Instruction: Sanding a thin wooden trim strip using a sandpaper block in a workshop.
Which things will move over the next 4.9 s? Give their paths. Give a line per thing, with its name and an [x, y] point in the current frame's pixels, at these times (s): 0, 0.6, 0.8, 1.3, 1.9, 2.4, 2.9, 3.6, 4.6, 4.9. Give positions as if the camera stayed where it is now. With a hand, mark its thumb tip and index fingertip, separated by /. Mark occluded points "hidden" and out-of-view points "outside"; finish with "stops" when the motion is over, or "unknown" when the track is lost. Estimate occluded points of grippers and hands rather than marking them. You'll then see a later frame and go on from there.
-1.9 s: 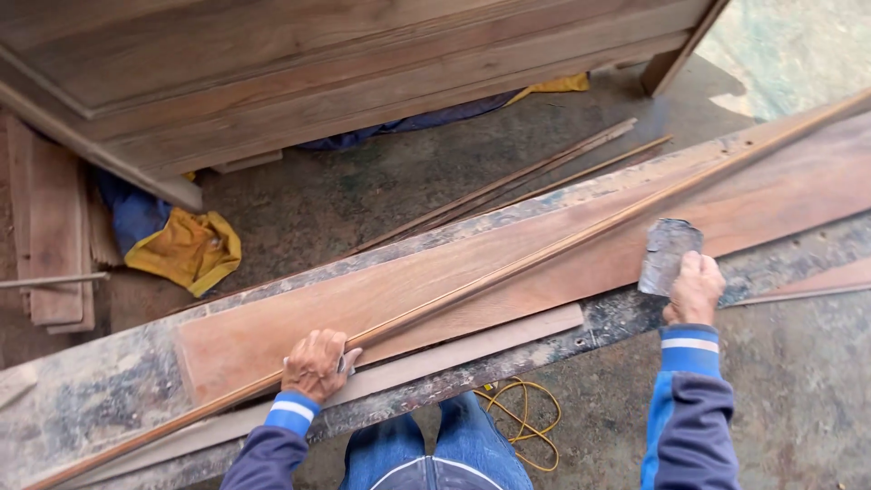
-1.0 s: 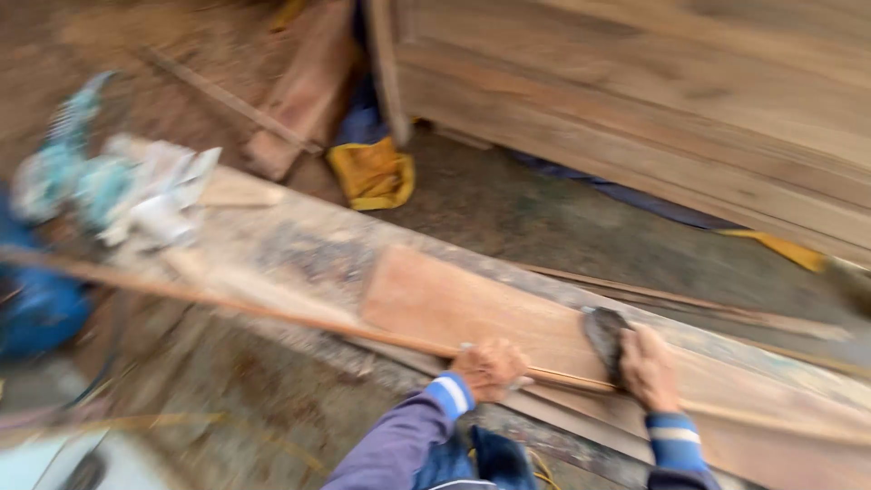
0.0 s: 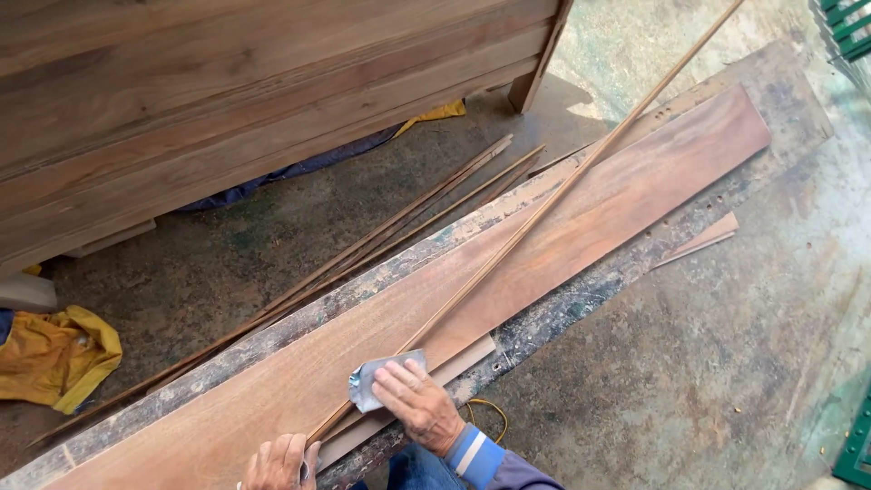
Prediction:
long thin wooden trim strip: [429, 329] [389, 362] [386, 366] [391, 369] [388, 365] [397, 356] [410, 342] [394, 359] [409, 355] [402, 352]
folded grey sandpaper piece: [381, 378] [404, 334] [389, 345] [389, 362] [341, 416] [357, 392] [376, 366] [403, 331] [373, 378] [475, 269]
left hand: [316, 446]/[302, 434] [319, 436]/[304, 435] [321, 437]/[305, 436] [316, 451]/[295, 450] [315, 452]/[291, 448] [317, 454]/[293, 447] [316, 450]/[293, 448] [318, 448]/[295, 444] [318, 456]/[294, 459] [317, 453]/[292, 454]
right hand: [398, 391]/[377, 378] [421, 345]/[406, 331] [400, 367]/[386, 355] [403, 375]/[387, 362] [361, 420]/[344, 406] [381, 394]/[365, 384] [388, 370]/[375, 361] [400, 349]/[386, 347] [398, 369]/[387, 359] [464, 288]/[453, 279]

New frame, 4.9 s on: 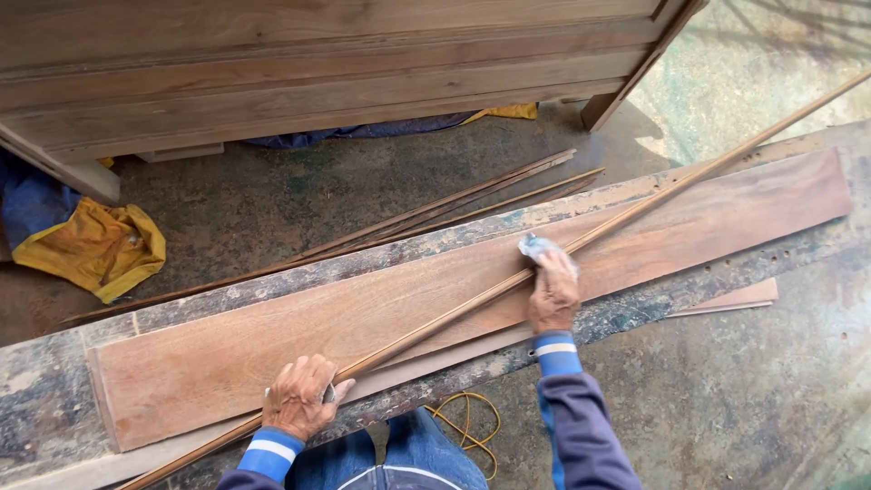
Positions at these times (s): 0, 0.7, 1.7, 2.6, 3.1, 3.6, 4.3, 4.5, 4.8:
long thin wooden trim strip: [449, 316] [486, 290] [421, 339] [427, 329] [433, 322] [434, 325] [441, 315] [437, 321] [419, 331]
folded grey sandpaper piece: [543, 253] [465, 305] [427, 323] [438, 315] [469, 295] [485, 287] [409, 330] [498, 275] [443, 302]
right hand: [528, 269]/[519, 259] [479, 308]/[473, 296] [434, 332]/[419, 323] [457, 327]/[449, 313] [481, 312]/[476, 298] [485, 305]/[481, 291] [426, 338]/[416, 323] [483, 295]/[481, 282] [458, 312]/[447, 301]

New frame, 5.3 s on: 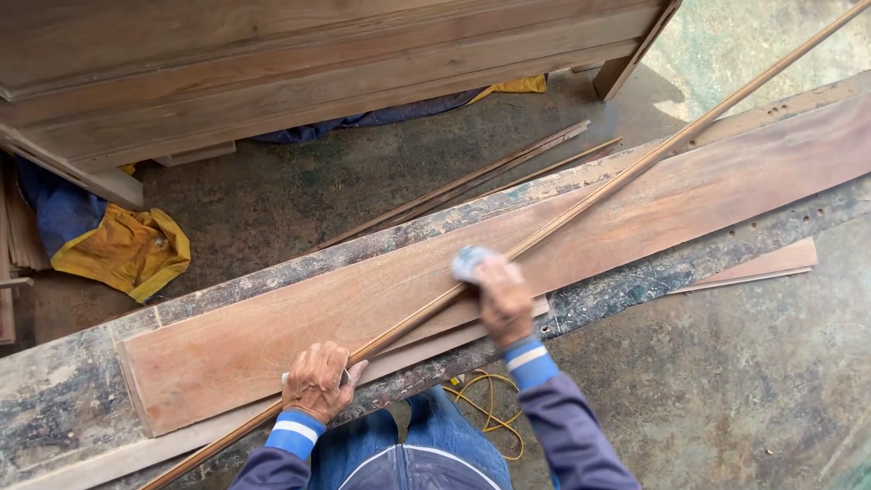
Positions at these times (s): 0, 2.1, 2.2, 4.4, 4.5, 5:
long thin wooden trim strip: [449, 295] [579, 267] [578, 267] [499, 272] [522, 269] [515, 273]
folded grey sandpaper piece: [476, 265] [566, 275] [566, 274] [542, 230] [548, 234] [550, 251]
grey-blue sandpaper sheet: hidden hidden hidden [430, 292] [447, 284] [454, 294]
left hand: [364, 364]/[341, 364] [400, 362]/[381, 352] [400, 363]/[384, 353] [495, 287]/[482, 272] [514, 286]/[499, 265] [511, 285]/[498, 282]
right hand: [482, 274]/[472, 265] [571, 296]/[567, 277] [572, 297]/[568, 278] [531, 256]/[518, 248] [527, 263]/[511, 252] [560, 264]/[555, 248]

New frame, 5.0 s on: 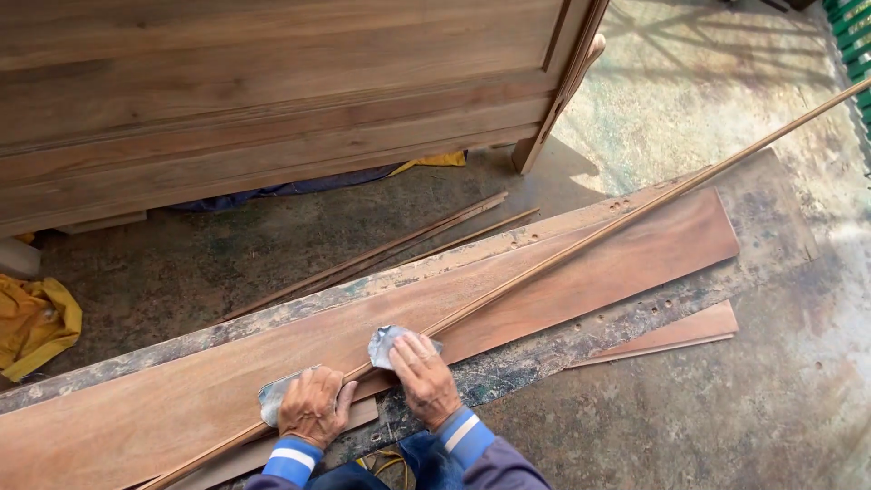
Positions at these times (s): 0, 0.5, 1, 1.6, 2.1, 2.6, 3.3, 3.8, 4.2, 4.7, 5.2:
long thin wooden trim strip: [361, 370] [376, 362] [387, 357] [392, 358] [386, 359] [382, 365] [371, 374] [380, 367] [389, 360] [391, 358] [368, 372]
folded grey sandpaper piece: [395, 347] [417, 332] [435, 321] [521, 261] [537, 255] [515, 272] [371, 366] [419, 334] [456, 312] [450, 316] [395, 357]
right hand: [406, 361]/[399, 343] [427, 347]/[418, 330] [447, 332]/[442, 320] [524, 274]/[519, 263] [524, 274]/[522, 263] [510, 284]/[508, 273] [381, 382]/[370, 366] [433, 345]/[423, 332] [454, 332]/[451, 318] [456, 329]/[450, 318] [411, 366]/[402, 352]

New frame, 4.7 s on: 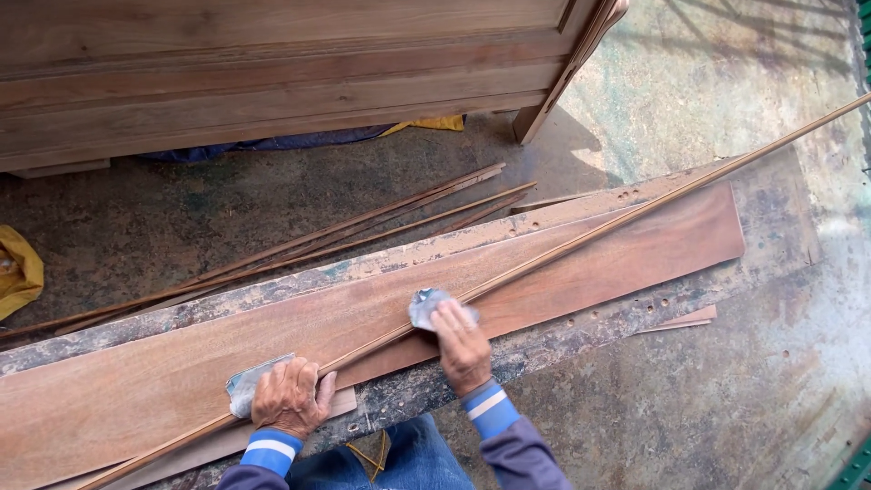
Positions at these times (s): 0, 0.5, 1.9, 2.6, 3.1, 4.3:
long thin wooden trim strip: [370, 348] [345, 363] [348, 361] [355, 359] [391, 339] [386, 341]
folded grey sandpaper piece: [435, 309] [375, 350] [379, 335] [487, 272] [563, 234] [550, 246]
right hand: [441, 323]/[435, 311] [391, 359]/[382, 345] [391, 349]/[381, 334] [473, 295]/[471, 281] [546, 251]/[545, 237] [555, 260]/[553, 246]

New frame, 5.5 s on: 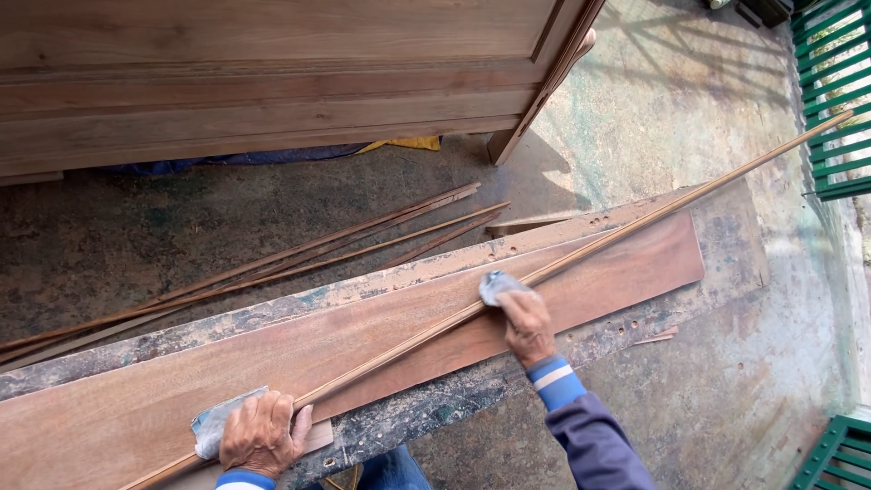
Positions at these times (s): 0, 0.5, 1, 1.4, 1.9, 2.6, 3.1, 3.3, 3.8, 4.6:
long thin wooden trim strip: [365, 369] [362, 368] [367, 366] [363, 370] [364, 370] [342, 382] [323, 392] [331, 388] stops
folded grey sandpaper piece: [501, 289] [530, 272] [493, 294] [503, 289] [553, 264] [361, 370] [351, 373] [415, 335] [391, 354] [395, 355]
right hand: [517, 299]/[509, 288] [524, 292]/[515, 284] [504, 299]/[495, 295] [503, 308]/[492, 299] [546, 279]/[541, 271] [365, 391]/[358, 372] [355, 391]/[343, 375] [427, 349]/[410, 340] [403, 368]/[386, 361] [392, 391]/[385, 356]

